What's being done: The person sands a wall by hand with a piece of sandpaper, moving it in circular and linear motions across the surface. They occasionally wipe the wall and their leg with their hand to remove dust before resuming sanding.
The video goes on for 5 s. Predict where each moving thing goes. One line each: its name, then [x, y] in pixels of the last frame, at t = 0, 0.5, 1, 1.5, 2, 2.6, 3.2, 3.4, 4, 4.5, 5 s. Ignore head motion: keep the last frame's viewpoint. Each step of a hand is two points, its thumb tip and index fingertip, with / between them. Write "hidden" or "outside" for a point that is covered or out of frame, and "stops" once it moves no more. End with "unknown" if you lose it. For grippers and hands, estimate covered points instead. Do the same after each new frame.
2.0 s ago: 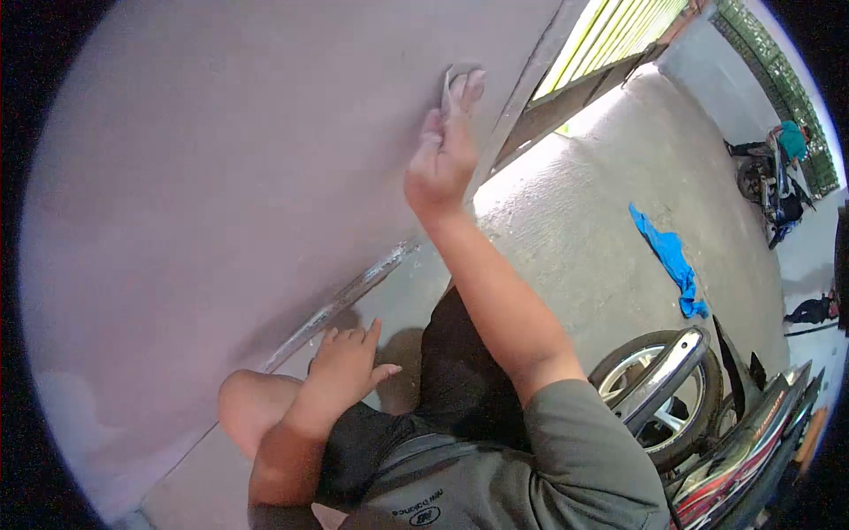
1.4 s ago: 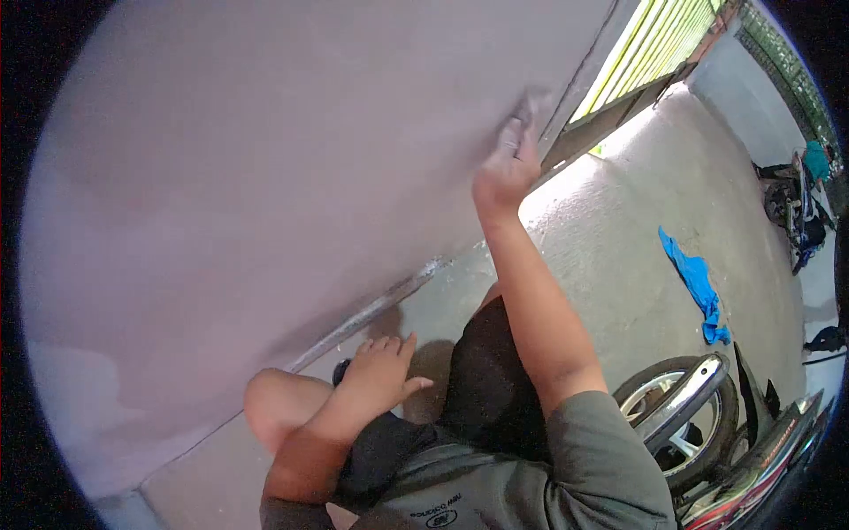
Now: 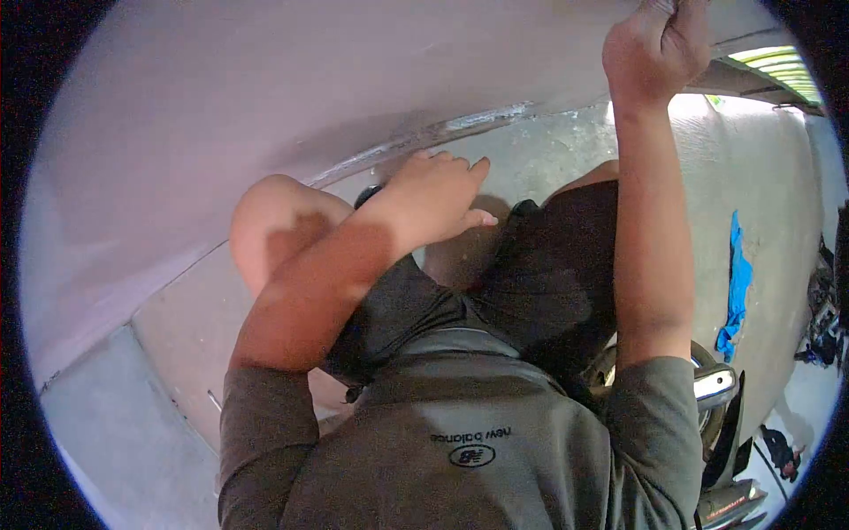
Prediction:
folded gray sandpaper: hidden outside [695, 7] hidden hidden hidden hidden hidden hidden hidden hidden
left hand: [484, 222]/[480, 166] [482, 210]/[469, 161] [479, 213]/[464, 166] [474, 224]/[462, 182] [370, 314]/[347, 246] [394, 258]/[374, 193] [588, 342]/[604, 267] [473, 263]/[437, 218] [537, 305]/[495, 277] [520, 289]/[480, 268] [524, 296]/[492, 264]

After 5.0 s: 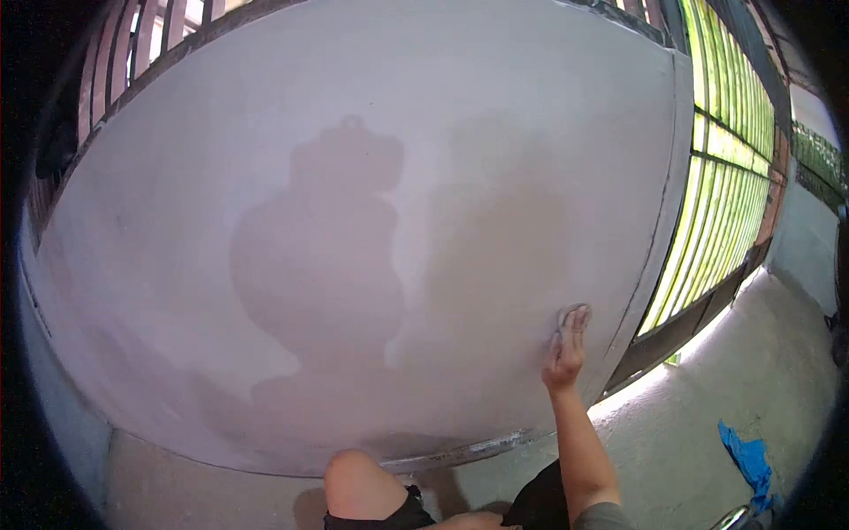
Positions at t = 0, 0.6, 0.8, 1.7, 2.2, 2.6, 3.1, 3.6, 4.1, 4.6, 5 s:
folded gray sandpaper: [570, 321] [574, 315] [560, 315] [568, 314] [535, 323] [551, 321] [561, 315] [596, 346] [594, 371] stops
right hand: [553, 338]/[565, 314] [554, 331]/[569, 307] [551, 333]/[561, 308] [558, 326]/[564, 308] [529, 345]/[529, 325] [544, 338]/[545, 320] [553, 336]/[564, 310] [585, 341]/[588, 338] [592, 367]/[588, 366] [583, 378]/[584, 377] [590, 374]/[590, 373]

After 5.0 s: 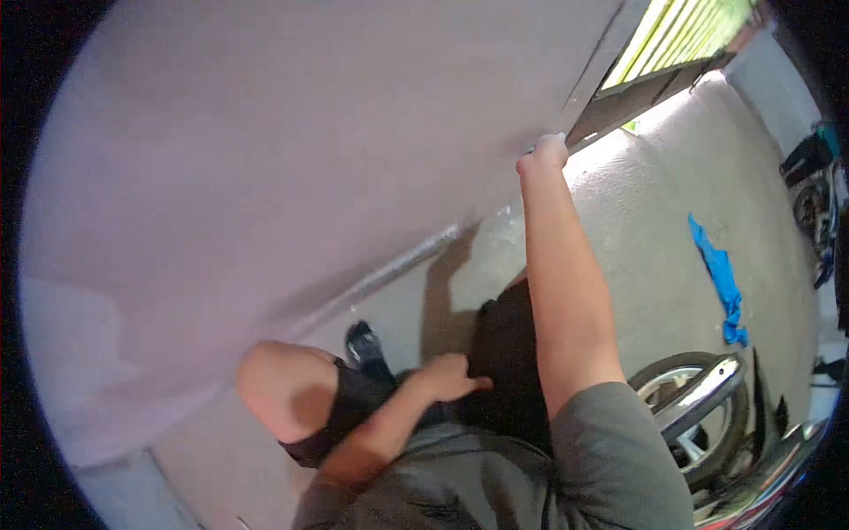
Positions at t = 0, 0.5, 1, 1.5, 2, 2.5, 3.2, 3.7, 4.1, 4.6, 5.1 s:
folded gray sandpaper: [548, 143] [565, 132] [569, 127] [566, 123] [567, 121] [568, 118] [570, 116] [576, 111] [569, 124] stops
left hand: [482, 385]/[466, 368] [497, 385]/[466, 358] [498, 386]/[467, 350] [497, 386]/[463, 364] [498, 387]/[468, 353] [497, 384]/[469, 352] [496, 385]/[467, 354] [496, 385]/[467, 351] stops
right hand: [540, 139]/[539, 136] [563, 122]/[557, 113] [575, 112]/[564, 101] [570, 105]/[562, 93] [573, 105]/[560, 91] [572, 104]/[564, 93] [578, 103]/[564, 89] [577, 97]/[567, 88] [575, 108]/[568, 97] stops

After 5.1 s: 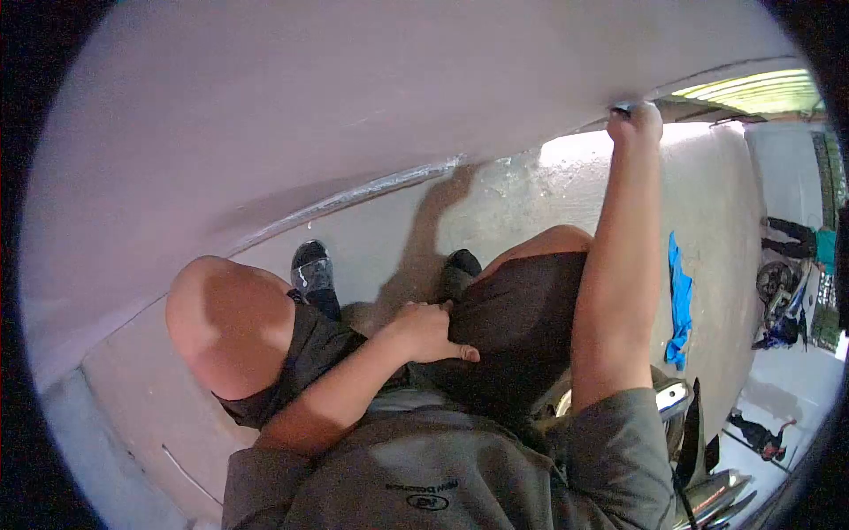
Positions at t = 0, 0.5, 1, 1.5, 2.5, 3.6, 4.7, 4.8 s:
folded gray sandpaper: [626, 109] [635, 109] [632, 109] [625, 110] [620, 111] [611, 114] [617, 111] [607, 115]
right hand: [642, 97]/[637, 82] [647, 101]/[643, 87] [643, 102]/[635, 88] [638, 97]/[633, 83] [636, 104]/[630, 88] [633, 98]/[628, 86] [631, 97]/[625, 84] [622, 100]/[618, 85]

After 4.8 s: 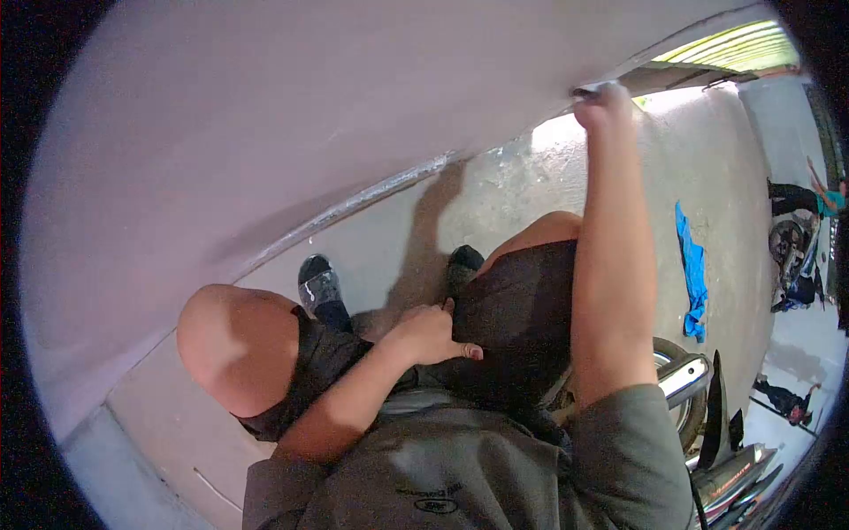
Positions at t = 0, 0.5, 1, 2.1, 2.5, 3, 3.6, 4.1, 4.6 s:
folded gray sandpaper: [589, 91] [616, 77] [619, 75] [640, 68] [667, 53] [672, 50] [684, 49] [684, 44] [695, 43]
left hand: [482, 361]/[437, 309] [482, 358]/[442, 305] [484, 359]/[443, 305] [451, 344]/[444, 327] [462, 346]/[456, 321] [450, 347]/[450, 323] [445, 345]/[440, 324] [449, 347]/[437, 327] [445, 345]/[442, 320]
right hand: [602, 74]/[596, 58] [620, 65]/[616, 51] [630, 63]/[625, 52] [647, 67]/[641, 64] [663, 52]/[665, 49] [674, 54]/[668, 48] [686, 46]/[682, 41] [682, 44]/[682, 40] [693, 45]/[689, 39]

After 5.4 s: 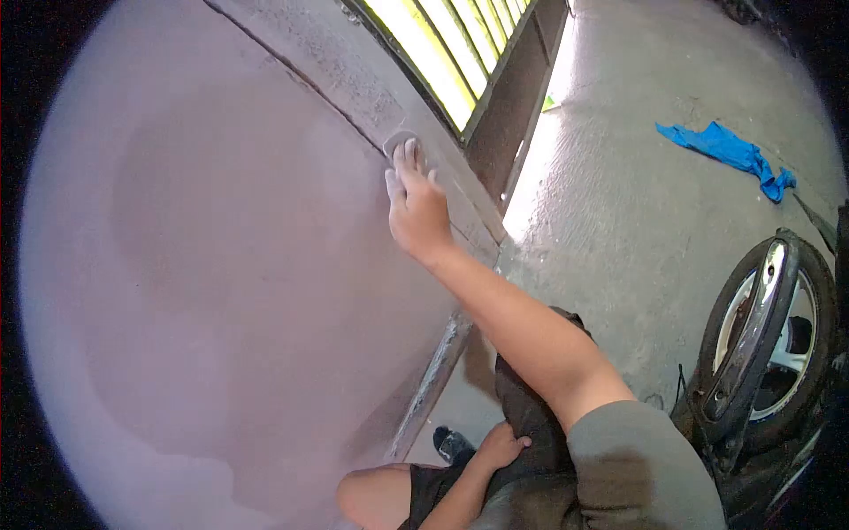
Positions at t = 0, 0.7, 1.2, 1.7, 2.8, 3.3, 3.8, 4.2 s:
folded gray sandpaper: [403, 150] [394, 108] [369, 106] [436, 181] [344, 209] [347, 194] [298, 327] [308, 282]
left hand: [527, 441]/[515, 432] [532, 440]/[515, 438] [530, 436]/[508, 435] [531, 435]/[510, 435] [525, 472]/[494, 431] [514, 460]/[489, 433] [512, 457]/[487, 438] [516, 463]/[491, 438]
right hand: [393, 166]/[403, 143] [376, 131]/[390, 107] [359, 125]/[365, 93] [438, 188]/[433, 169] [346, 235]/[339, 197] [351, 229]/[341, 193] [311, 342]/[294, 320] [330, 313]/[313, 277]

